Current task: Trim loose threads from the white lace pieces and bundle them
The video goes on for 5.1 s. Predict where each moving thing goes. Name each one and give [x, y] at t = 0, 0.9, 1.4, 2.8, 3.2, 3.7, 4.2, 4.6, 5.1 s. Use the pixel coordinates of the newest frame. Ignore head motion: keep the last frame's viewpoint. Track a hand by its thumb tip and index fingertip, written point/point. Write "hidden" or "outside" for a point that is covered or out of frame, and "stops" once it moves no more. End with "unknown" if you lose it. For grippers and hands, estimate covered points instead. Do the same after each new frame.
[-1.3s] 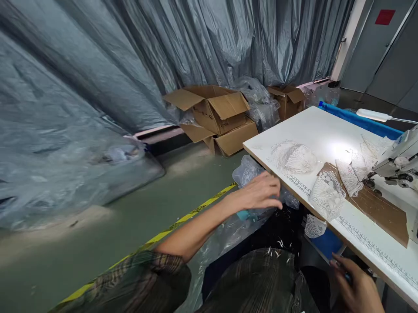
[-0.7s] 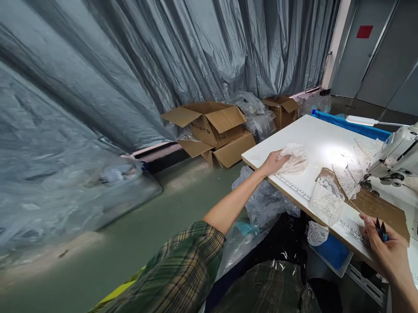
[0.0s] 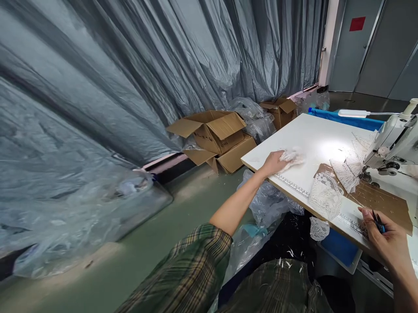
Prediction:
blue and black thread snips: [379, 223] [378, 224] [303, 167] [347, 254] [331, 230] [327, 266] [323, 260] [312, 248] [311, 244]
small bundle of white lace: [319, 229] [319, 229] [319, 229] [321, 228] [310, 222] [302, 275] [298, 261] [296, 259] [295, 257]
left hand: [292, 159]/[288, 161] [291, 153]/[284, 161] [291, 153]/[285, 161] [317, 228]/[317, 228] [320, 253]/[323, 253] [309, 255]/[303, 252] [308, 253]/[308, 252] [308, 250]/[307, 253] [307, 247]/[305, 252]
right hand: [361, 213]/[356, 212] [357, 204]/[356, 219] [293, 168]/[296, 172] [333, 240]/[327, 246] [317, 222]/[327, 244] [307, 259]/[310, 266] [311, 256]/[314, 273] [308, 242]/[311, 263] [309, 244]/[310, 266]

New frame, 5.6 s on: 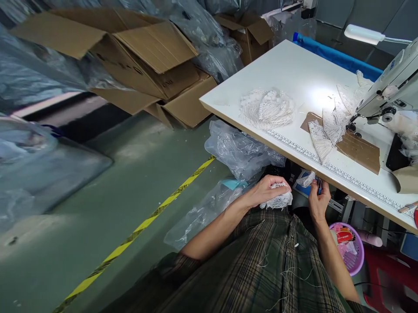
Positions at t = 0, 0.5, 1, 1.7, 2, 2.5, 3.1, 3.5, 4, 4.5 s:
blue and black thread snips: [319, 186] [313, 191] [309, 215] [306, 191] [299, 190] [310, 192] [290, 187] [291, 195] [292, 197] [291, 189]
chain of sewn white lace pieces: [330, 129] [331, 129] [325, 136] stops
small bundle of white lace: [278, 198] [278, 188] [292, 210] [286, 195] [286, 198] [266, 192] [279, 204] [278, 201] [277, 201] [275, 198]
left hand: [291, 189]/[289, 193] [293, 186]/[293, 183] [302, 195]/[297, 197] [299, 187]/[295, 190] [297, 189]/[293, 192] [276, 194]/[277, 181] [286, 189]/[282, 189] [279, 197]/[278, 189] [278, 193]/[273, 190] [272, 195]/[276, 181]
right hand: [316, 179]/[314, 178] [304, 184]/[306, 189] [297, 208]/[300, 212] [307, 187]/[299, 197] [299, 187]/[298, 200] [301, 191]/[299, 194] [287, 188]/[280, 193] [280, 197]/[276, 194] [284, 196]/[282, 195] [283, 188]/[279, 185]

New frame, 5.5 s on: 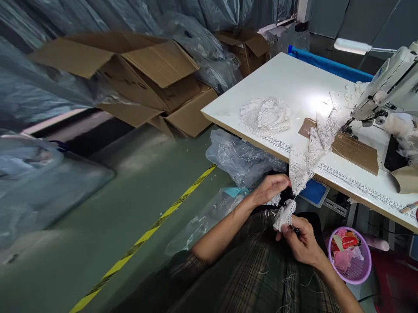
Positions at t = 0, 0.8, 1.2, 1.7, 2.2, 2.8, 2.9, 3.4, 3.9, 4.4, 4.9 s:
blue and black thread snips: [294, 230] [308, 208] [298, 197] [295, 194] [308, 186] [305, 223] [306, 224] [301, 193] [298, 193] [310, 202] [314, 190]
chain of sewn white lace pieces: [317, 145] [326, 133] [325, 132] [325, 132] [325, 132] [317, 143] stops
small bundle of white lace: [274, 197] [285, 207] [284, 206] [282, 204] [279, 201] [268, 192] [267, 190] [287, 202] [283, 203] [272, 192] [271, 193]
left hand: [287, 184]/[291, 192] [299, 205]/[297, 203] [296, 201]/[293, 202] [293, 199]/[290, 201] [289, 198]/[288, 200] [301, 203]/[303, 201] [302, 204]/[300, 206] [300, 197]/[298, 199] [299, 197]/[294, 200] [276, 195]/[276, 188] [274, 195]/[274, 195]
right hand: [281, 227]/[277, 245] [301, 204]/[296, 210] [298, 194]/[294, 206] [294, 196]/[294, 208] [300, 178]/[300, 180] [289, 219]/[292, 226] [291, 219]/[294, 226] [301, 191]/[299, 205] [300, 192]/[300, 204] [299, 200]/[300, 205] [306, 186]/[305, 188]

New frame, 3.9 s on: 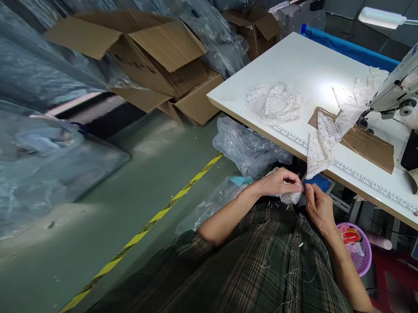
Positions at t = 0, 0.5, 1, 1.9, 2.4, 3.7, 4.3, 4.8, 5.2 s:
blue and black thread snips: [304, 186] [316, 196] [321, 184] [293, 189] [322, 189] [316, 200] [318, 202] [309, 184] [307, 185]
small bundle of white lace: [289, 195] [277, 183] [276, 184] [269, 193] [278, 184] [294, 194] [293, 197] [291, 191] [290, 193]
left hand: [305, 191]/[300, 193] [280, 186]/[281, 179] [279, 186]/[279, 186] [270, 188]/[273, 179] [278, 183]/[280, 172] [306, 194]/[299, 188] [308, 195]/[307, 193] [306, 188]/[302, 191] [306, 189]/[301, 192]
right hand: [306, 185]/[305, 197] [305, 193]/[305, 198] [313, 179]/[311, 181] [282, 188]/[280, 192] [312, 178]/[309, 178] [305, 196]/[302, 199] [307, 197]/[305, 202] [311, 183]/[306, 196] [308, 187]/[307, 200]

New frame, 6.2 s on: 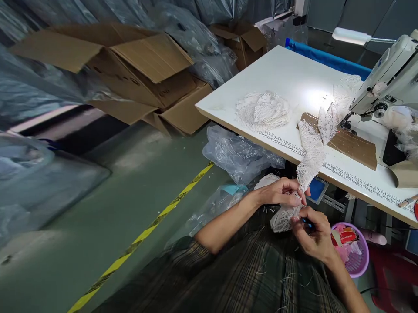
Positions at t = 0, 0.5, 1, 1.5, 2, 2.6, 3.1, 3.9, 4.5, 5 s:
blue and black thread snips: [307, 224] [299, 194] [298, 194] [314, 196] [288, 188] [290, 192] [311, 195] [299, 209] [286, 199] [283, 200]
chain of sewn white lace pieces: [317, 142] [317, 140] [319, 138] [319, 138] [319, 138] [319, 138] [317, 139] [320, 132] stops
small bundle of white lace: [268, 185] [279, 197] [279, 199] [272, 190] [274, 196] [269, 193] [271, 193] [273, 198] [270, 196] [270, 194]
left hand: [302, 204]/[302, 208] [298, 196]/[297, 197] [298, 196]/[294, 199] [280, 198]/[278, 188] [279, 191]/[277, 192] [275, 190]/[276, 179] [282, 176]/[286, 173] [284, 208]/[287, 204] [283, 203]/[283, 204] [282, 205]/[276, 208]
right hand: [293, 220]/[294, 229] [301, 190]/[299, 204] [299, 191]/[299, 205] [304, 194]/[303, 199] [281, 188]/[275, 195] [283, 187]/[284, 187] [299, 184]/[300, 198] [290, 207]/[289, 206] [285, 196]/[286, 210] [283, 199]/[285, 212]

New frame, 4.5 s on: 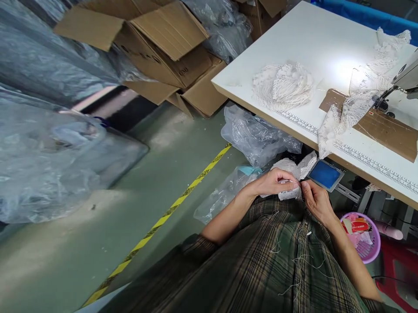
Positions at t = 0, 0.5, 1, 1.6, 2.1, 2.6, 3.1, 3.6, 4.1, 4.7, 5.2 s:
blue and black thread snips: [302, 184] [299, 186] [308, 182] [317, 177] [302, 177] [322, 169] [321, 183] [321, 173] [326, 184] [327, 182] [319, 163]
small bundle of white lace: [285, 180] [286, 178] [287, 175] [286, 174] [286, 175] [286, 176] [282, 176] [282, 176] [282, 176] [295, 179] [292, 175]
left hand: [300, 188]/[299, 189] [298, 190]/[291, 192] [299, 183]/[297, 187] [302, 180]/[297, 184] [300, 177]/[296, 182] [301, 174]/[296, 178] [309, 158]/[307, 157] [305, 175]/[303, 178] [314, 167]/[321, 162] [319, 172]/[316, 170] [317, 165]/[312, 168]
right hand: [301, 182]/[302, 195] [300, 184]/[301, 197] [299, 177]/[297, 180] [305, 173]/[303, 180] [303, 175]/[301, 189] [312, 160]/[312, 167] [314, 173]/[308, 178] [311, 167]/[311, 169] [316, 176]/[313, 180] [318, 177]/[314, 181] [320, 160]/[314, 173]

